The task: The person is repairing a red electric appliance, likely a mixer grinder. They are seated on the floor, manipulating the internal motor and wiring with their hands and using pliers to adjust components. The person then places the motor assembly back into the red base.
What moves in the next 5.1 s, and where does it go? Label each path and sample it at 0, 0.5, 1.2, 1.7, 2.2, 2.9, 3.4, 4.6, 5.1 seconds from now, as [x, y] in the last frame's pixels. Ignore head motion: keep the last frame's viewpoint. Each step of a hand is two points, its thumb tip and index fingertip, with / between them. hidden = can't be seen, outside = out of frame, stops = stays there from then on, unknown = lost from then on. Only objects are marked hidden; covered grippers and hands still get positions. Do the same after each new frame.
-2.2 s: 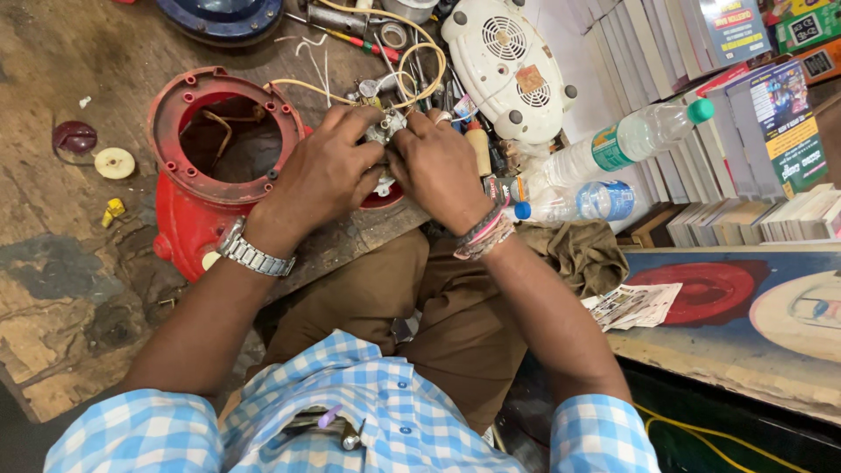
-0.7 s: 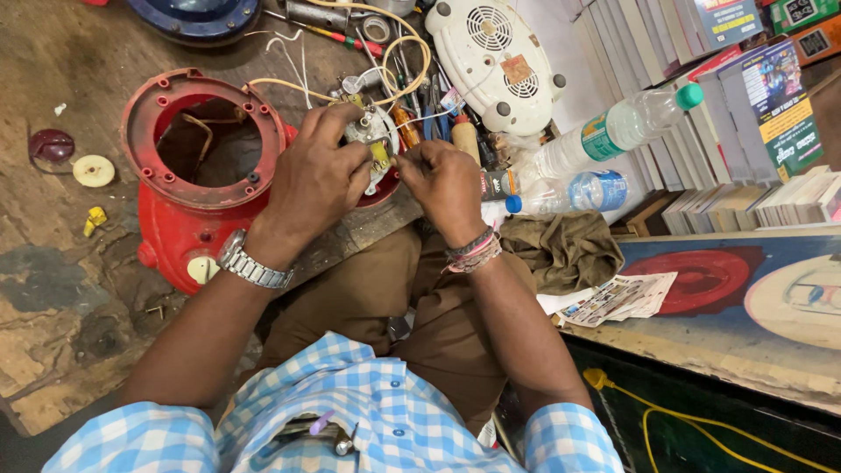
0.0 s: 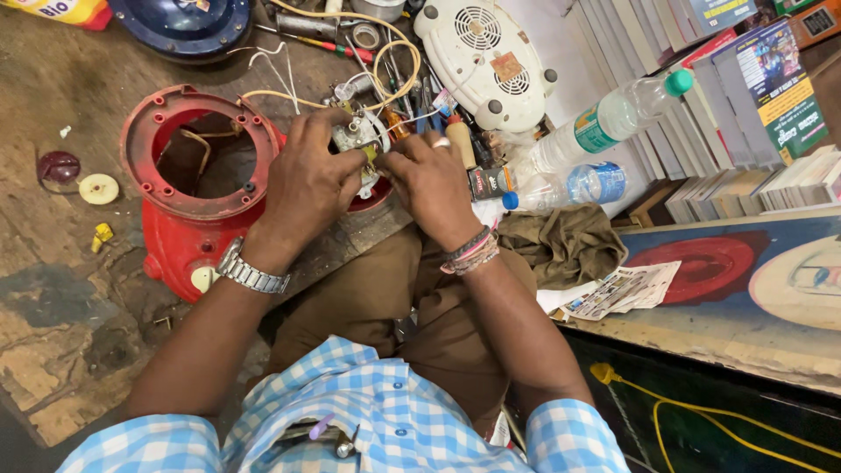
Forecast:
left hand: [354, 171]/[360, 164] [353, 170]/[359, 162] [351, 172]/[355, 165] [348, 172]/[347, 161] [344, 167]/[341, 161] [341, 175]/[345, 153] [347, 162]/[345, 146] [351, 149]/[346, 135] [355, 172]/[358, 154]
right hand: [384, 174]/[379, 160] [394, 174]/[382, 161] [380, 163]/[392, 159] [386, 162]/[383, 155] [365, 155]/[375, 149] [380, 160]/[377, 150] [371, 164]/[368, 154] [383, 189]/[372, 174] [370, 189]/[371, 172]

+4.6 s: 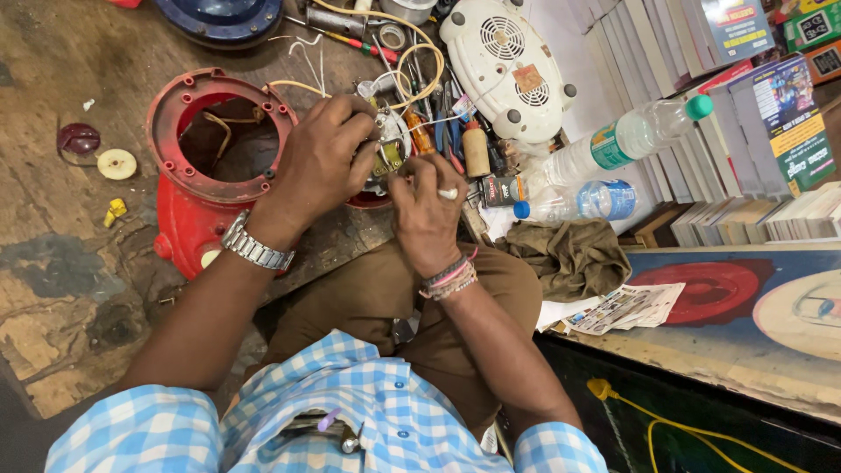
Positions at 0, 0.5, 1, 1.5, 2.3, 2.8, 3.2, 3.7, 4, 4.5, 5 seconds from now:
left hand: [373, 146]/[370, 132] [375, 168]/[380, 151] [375, 164]/[376, 152] [374, 167]/[375, 154] [369, 168]/[368, 159] [371, 171]/[386, 155] [370, 164]/[387, 152] [373, 162]/[380, 148] [374, 170]/[393, 160] [368, 169]/[390, 158] [371, 172]/[394, 166]
right hand: [400, 188]/[391, 172] [387, 187]/[391, 171] [387, 214]/[393, 199] [366, 199]/[389, 181] [386, 151]/[389, 144] [398, 159]/[411, 163] [407, 173]/[417, 177] [403, 183]/[419, 187] [407, 186]/[413, 183] [405, 188]/[412, 186] [401, 191]/[411, 188]

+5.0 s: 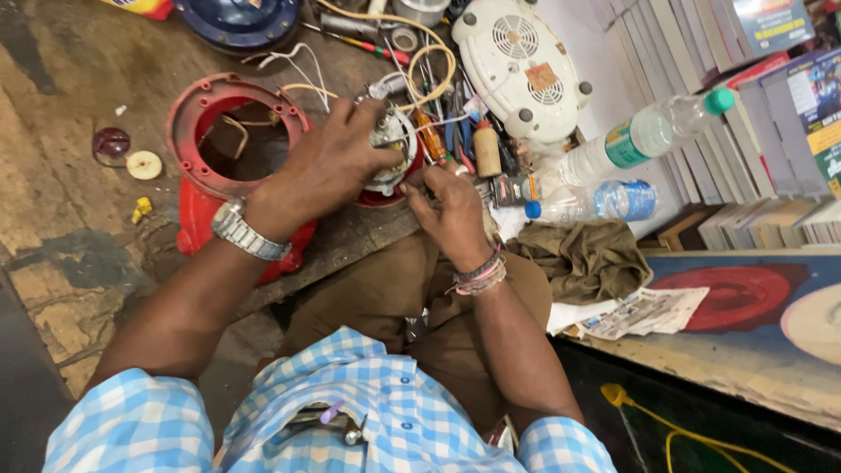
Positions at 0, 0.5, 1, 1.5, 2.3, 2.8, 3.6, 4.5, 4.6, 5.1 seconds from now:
left hand: [374, 171]/[397, 164] [378, 164]/[383, 146] [365, 175]/[396, 156] [371, 165]/[388, 153] [378, 165]/[383, 158] [366, 184]/[375, 155] [378, 166]/[371, 153] [381, 165]/[384, 157] stops
right hand: [404, 189]/[414, 186] [391, 190]/[397, 188] [370, 204]/[373, 199] [374, 206]/[374, 200] [372, 200]/[376, 196] [373, 196]/[372, 187] [402, 161]/[412, 161] [420, 164]/[425, 175] stops

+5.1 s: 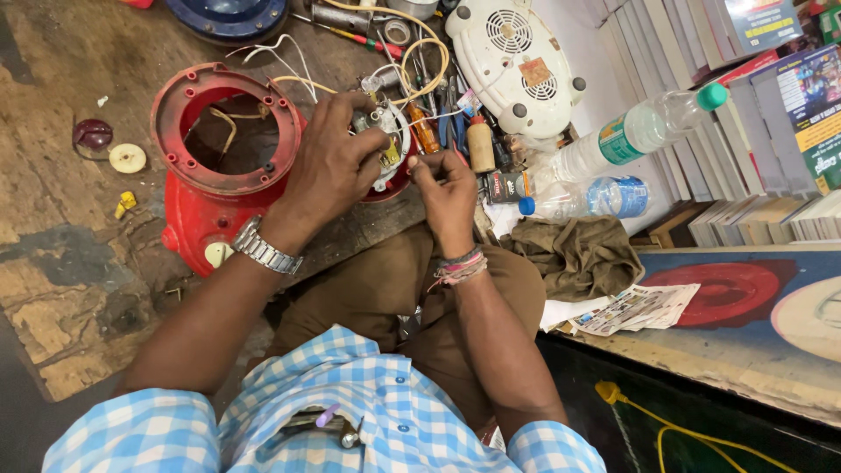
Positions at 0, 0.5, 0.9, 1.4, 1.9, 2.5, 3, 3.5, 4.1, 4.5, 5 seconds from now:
left hand: [374, 155]/[378, 145] [373, 160]/[387, 146] [373, 160]/[382, 148] [372, 155]/[374, 136] [367, 156]/[371, 132] [374, 162]/[388, 152] [370, 167]/[384, 155] [408, 232]/[413, 229] outside [362, 157]/[374, 141] [369, 157]/[371, 146]
right hand: [412, 160]/[415, 168] [405, 187]/[411, 187] [414, 171]/[417, 173] [399, 154]/[407, 148] [399, 151]/[403, 149] [417, 164]/[423, 159] [446, 177]/[443, 160] [438, 209]/[438, 197] [425, 223]/[423, 210] [403, 211]/[410, 197] [404, 215]/[412, 207]

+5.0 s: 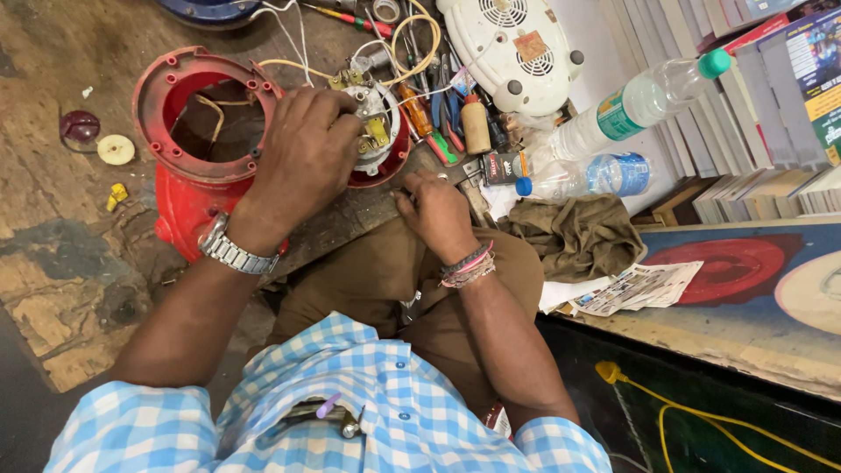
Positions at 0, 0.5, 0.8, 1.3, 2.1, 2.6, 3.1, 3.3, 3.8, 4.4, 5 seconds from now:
left hand: [355, 136]/[355, 125] [354, 134]/[351, 123] [361, 143]/[370, 132] [357, 141]/[369, 132] [357, 137]/[363, 128] [364, 149]/[354, 105] [367, 136]/[356, 105] [366, 138]/[361, 117] [364, 138]/[361, 114] [363, 134]/[360, 112] [352, 132]/[351, 115]
right hand: [397, 198]/[404, 189] [403, 187]/[411, 175] [401, 161]/[419, 124] [411, 140]/[412, 135] [372, 169]/[375, 164] [388, 139]/[394, 133] [409, 130]/[410, 124] [406, 138]/[410, 131] [392, 136]/[398, 121] [381, 128]/[400, 134] [375, 122]/[391, 121]

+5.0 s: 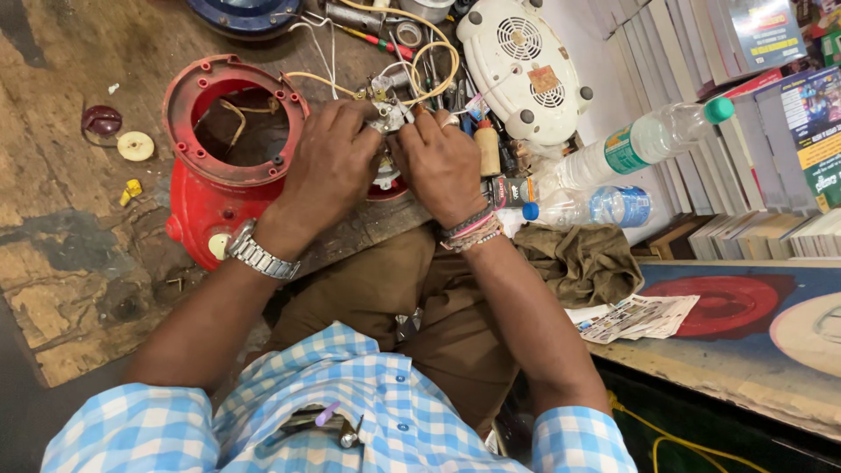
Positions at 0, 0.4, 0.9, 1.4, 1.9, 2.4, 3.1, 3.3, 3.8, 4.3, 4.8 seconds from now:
right hand: [395, 141]/[411, 141] [414, 157]/[402, 136] [396, 156]/[398, 132] [382, 154]/[392, 122] [385, 155]/[402, 123] [410, 153]/[415, 140] [395, 161]/[403, 144] [390, 164]/[394, 155] [391, 158]/[411, 140] [383, 153]/[376, 148] [377, 159]/[384, 151]

